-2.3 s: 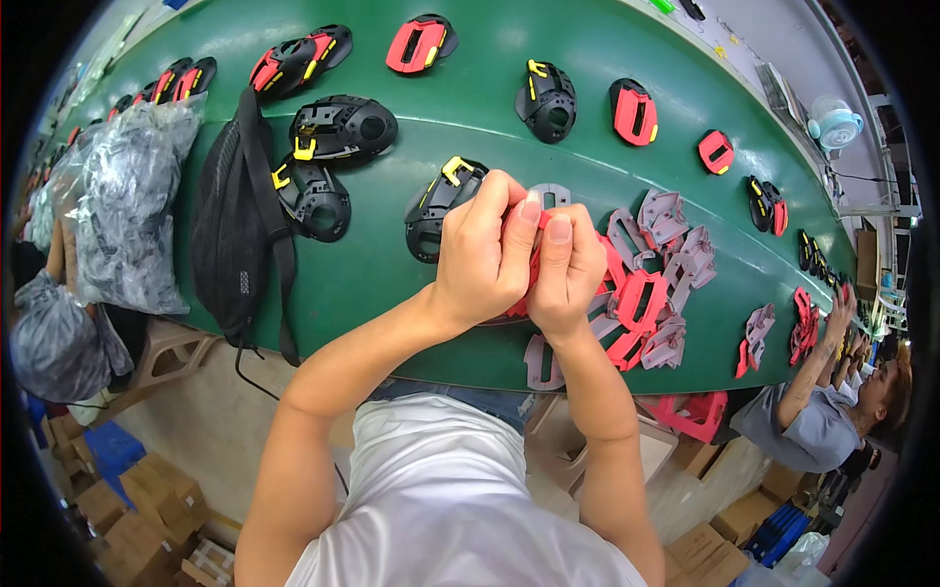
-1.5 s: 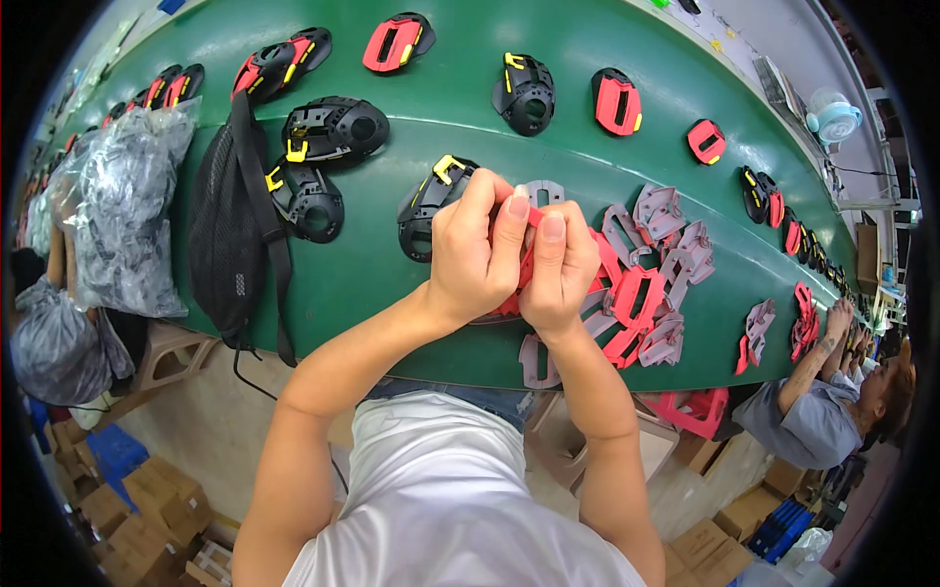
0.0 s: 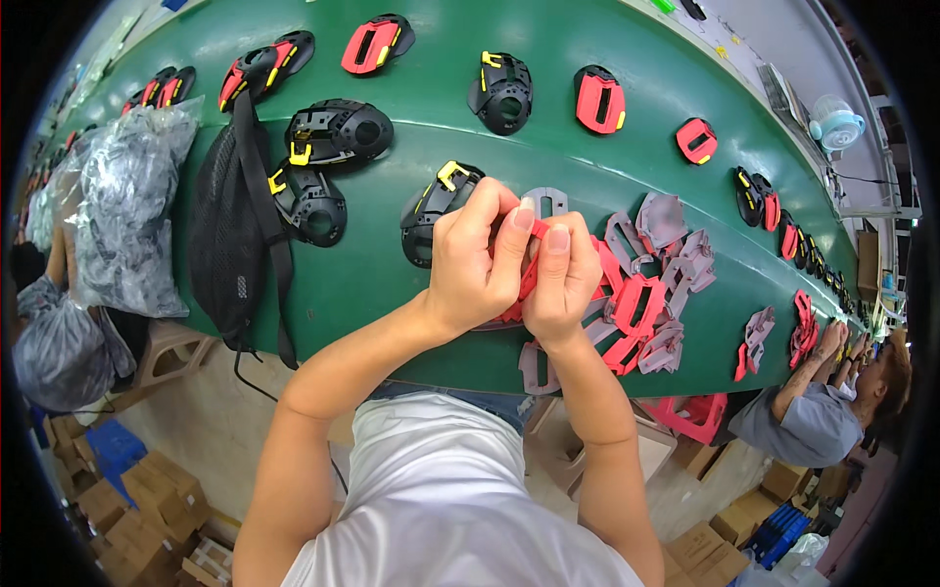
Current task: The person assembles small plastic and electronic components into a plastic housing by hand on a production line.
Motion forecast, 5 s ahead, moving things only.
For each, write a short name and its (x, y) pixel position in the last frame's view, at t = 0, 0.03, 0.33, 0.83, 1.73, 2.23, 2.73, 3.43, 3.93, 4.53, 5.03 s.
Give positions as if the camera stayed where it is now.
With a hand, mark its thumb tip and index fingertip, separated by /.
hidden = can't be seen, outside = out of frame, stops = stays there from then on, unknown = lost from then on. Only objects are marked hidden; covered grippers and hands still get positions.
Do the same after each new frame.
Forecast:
red slotted plastic cover: (532, 258) (533, 255) (530, 256) (532, 258) (497, 262) (500, 271) (496, 276) (500, 276) (503, 274) (498, 275) (495, 277)
left hand: (528, 205)/(517, 224) (529, 205)/(517, 224) (532, 210)/(518, 223) (527, 208)/(516, 218) (531, 198)/(519, 197) (535, 212)/(507, 214) stops
right hand: (558, 228)/(539, 243) (558, 228)/(538, 244) (558, 229)/(540, 244) (563, 232)/(543, 244) (533, 227)/(513, 243) (534, 235)/(518, 255) (537, 241)/(523, 259) (540, 240)/(526, 257) (535, 235)/(522, 256) stops

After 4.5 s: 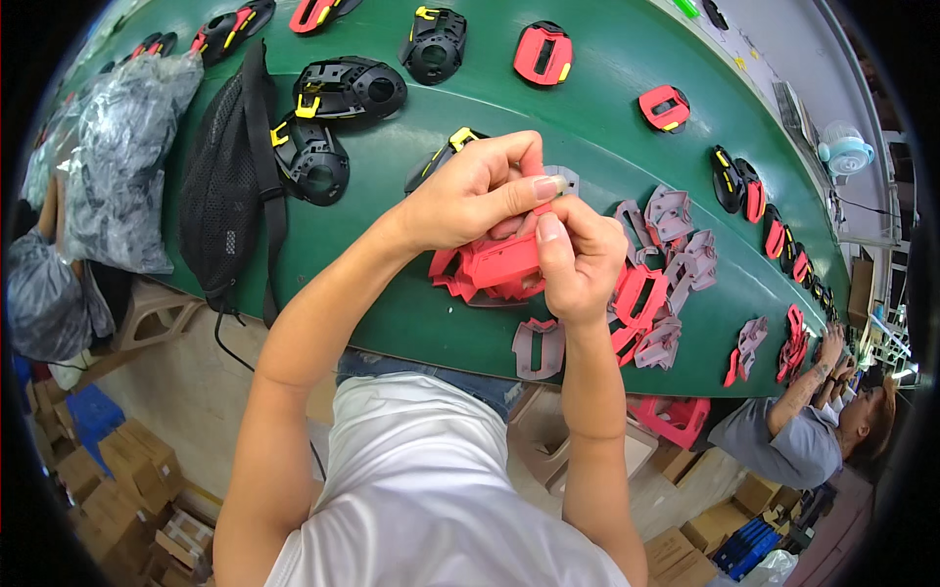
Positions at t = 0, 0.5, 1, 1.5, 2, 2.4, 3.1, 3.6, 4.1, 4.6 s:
red slotted plastic cover: (510, 249) (505, 250) (514, 249) (522, 249) (535, 221) (580, 161) (601, 171) (548, 161) (554, 178) (553, 162)
black housing with yellow buttons: (433, 45) (433, 45) (433, 45) (433, 45) (433, 45) (433, 45) (562, 96) (536, 164) (537, 179) (543, 178)
left hand: (559, 186)/(530, 191) (558, 182)/(528, 190) (559, 180)/(531, 191) (554, 184)/(530, 189) (541, 153)/(522, 168) (496, 38)/(475, 43) (562, 112)/(530, 68) (543, 152)/(545, 130) (548, 180)/(537, 157) (548, 159)/(543, 139)
right hand: (546, 218)/(538, 232) (547, 217)/(535, 231) (549, 217)/(536, 238) (550, 206)/(540, 232) (525, 217)/(544, 192) (577, 177)/(591, 145) (614, 184)/(625, 147) (564, 175)/(591, 141) (563, 193)/(563, 163) (555, 188)/(555, 154)

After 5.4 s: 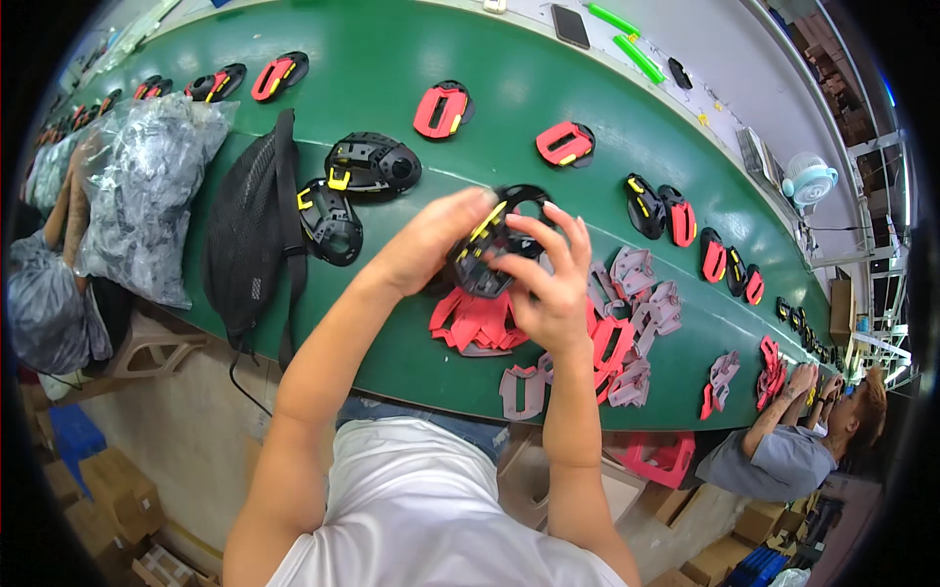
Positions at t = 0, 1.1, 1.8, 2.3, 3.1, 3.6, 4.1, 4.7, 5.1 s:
red slotted plastic cover: hidden (497, 264) (514, 266) (494, 195) (460, 89) stops
black housing with yellow buttons: (499, 241) (505, 251) (514, 254) (480, 68) (468, 95) stops
red slotted plastic cover: hidden hidden hidden hidden (518, 244) (524, 292) (538, 303) (542, 300) (535, 303)
left hand: (492, 207)/(520, 198) (494, 196)/(499, 218) (488, 192)/(496, 209) (511, 82)/(473, 52) (516, 215)/(523, 223) (535, 251)/(527, 263) (553, 261)/(544, 284) (548, 260)/(540, 277) (542, 261)/(535, 275)
right hand: (524, 275)/(508, 259) (517, 258)/(523, 242) (508, 265)/(523, 251) (542, 262)/(565, 227) (567, 243)/(571, 231) (543, 252)/(537, 268) (564, 272)/(555, 286) (574, 274)/(557, 287) (565, 273)/(550, 282)

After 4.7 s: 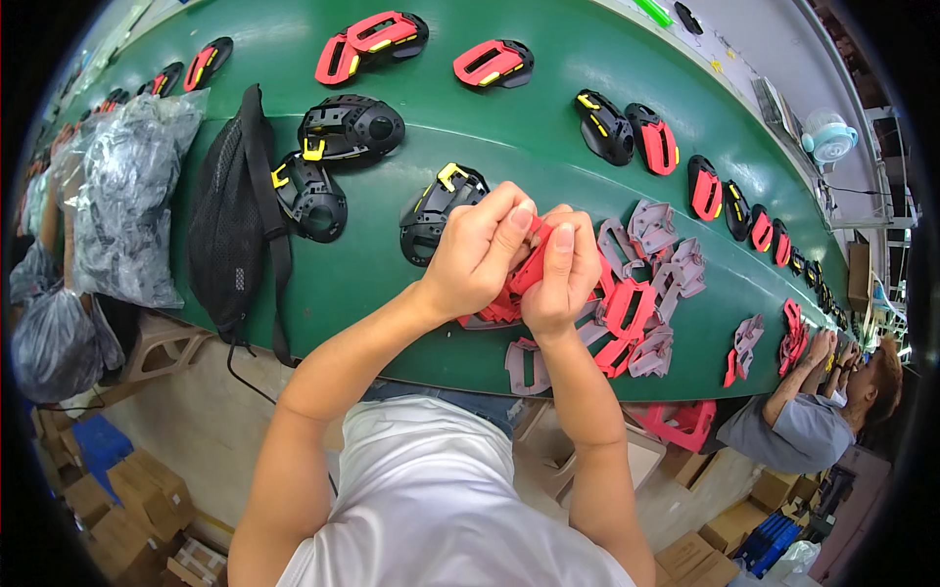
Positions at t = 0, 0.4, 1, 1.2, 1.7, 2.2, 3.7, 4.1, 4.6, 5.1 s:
red slotted plastic cover: (530, 258) (521, 262) (498, 263) (490, 263) (482, 261) (489, 273) (611, 180) (538, 197) (511, 220) (517, 244)
black housing with yellow buttons: (604, 128) (604, 128) (604, 128) (604, 128) (604, 128) (604, 128) (562, 124) (516, 217) (494, 225) (506, 232)
left hand: (531, 212)/(526, 233) (524, 214)/(519, 231) (522, 213)/(500, 215) (522, 212)/(499, 212) (519, 216)/(492, 215) (528, 216)/(505, 218) (586, 139)/(563, 83) (528, 171)/(530, 142) (527, 187)/(512, 205) (527, 237)/(509, 225)
right hand: (564, 225)/(547, 242) (552, 225)/(538, 237) (532, 236)/(514, 254) (524, 237)/(509, 253) (521, 236)/(498, 248) (527, 243)/(506, 255) (649, 181)/(648, 163) (565, 192)/(575, 168) (532, 215)/(524, 195) (530, 259)/(532, 225)

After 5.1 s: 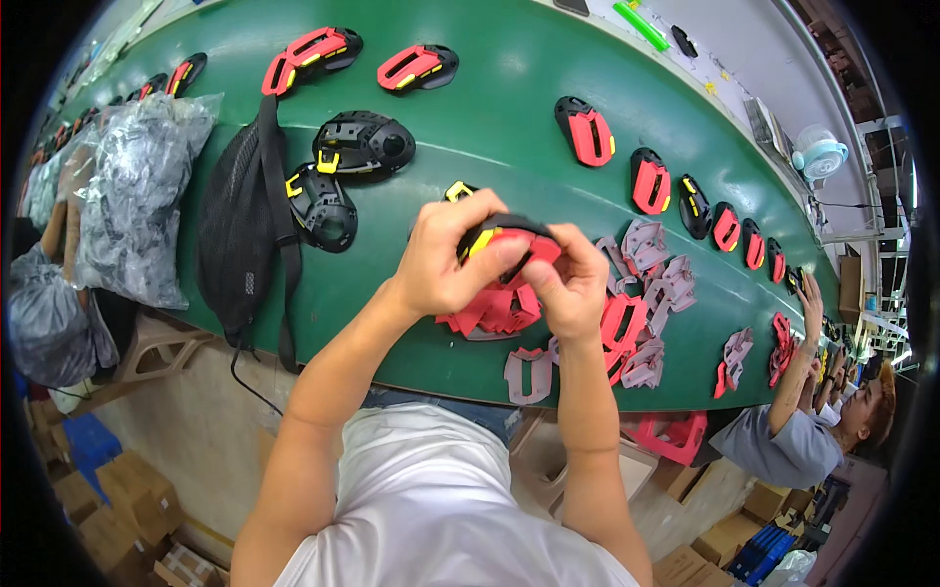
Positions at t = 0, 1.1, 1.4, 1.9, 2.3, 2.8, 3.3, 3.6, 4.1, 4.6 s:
red slotted plastic cover: (514, 255) (518, 243) (511, 244) hidden hidden hidden (508, 244) (513, 254) (533, 267) (538, 273)
black housing with yellow buttons: (505, 242) (508, 252) (500, 253) (519, 228) (514, 223) (508, 226) (519, 231) (524, 240) (544, 249) (549, 257)
left hand: (524, 248)/(507, 238) (519, 200)/(517, 217) (520, 208)/(526, 215) (478, 167)/(521, 177) (510, 196)/(519, 190) (491, 170)/(507, 192) (488, 176)/(504, 196) (495, 186)/(490, 185) (523, 214)/(496, 205) (524, 221)/(486, 222)
right hand: (526, 269)/(528, 238) (531, 242)/(523, 211) (537, 231)/(518, 212) (519, 259)/(519, 232) (558, 251)/(573, 199) (530, 247)/(528, 214) (523, 256)/(534, 224) (523, 262)/(530, 233) (523, 250)/(516, 237) (521, 258)/(515, 250)

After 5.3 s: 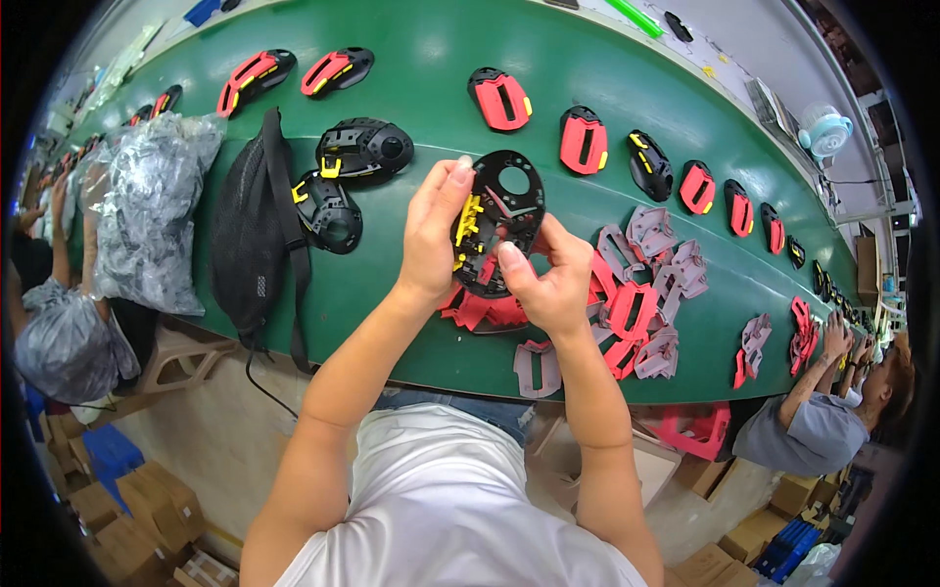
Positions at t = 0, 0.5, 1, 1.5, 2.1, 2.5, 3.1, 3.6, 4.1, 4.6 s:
red slotted plastic cover: (369, 107) (348, 83) (366, 75) stops
black housing with yellow buttons: (496, 223) (376, 69) (380, 75) stops
red slotted plastic cover: hidden (566, 286) (579, 270) (592, 256) (574, 195) (540, 222) (557, 265) (572, 274) (562, 281) (559, 285)
left hand: (465, 166)/(481, 179) (442, 76)/(403, 60) (492, 211)/(474, 182) (571, 245)/(564, 213) (560, 207)/(561, 187) (546, 220)/(545, 202) (566, 209)/(547, 228) (573, 221)/(563, 253) (573, 221)/(562, 221) (582, 235)/(560, 235)
right hand: (500, 249)/(513, 230) (533, 220)/(550, 196) (577, 268)/(594, 225) (598, 224)/(602, 205) (584, 206)/(597, 166) (562, 223)/(560, 197) (568, 224)/(564, 234) (599, 241)/(584, 256) (586, 249)/(574, 249) (585, 256)/(577, 266)

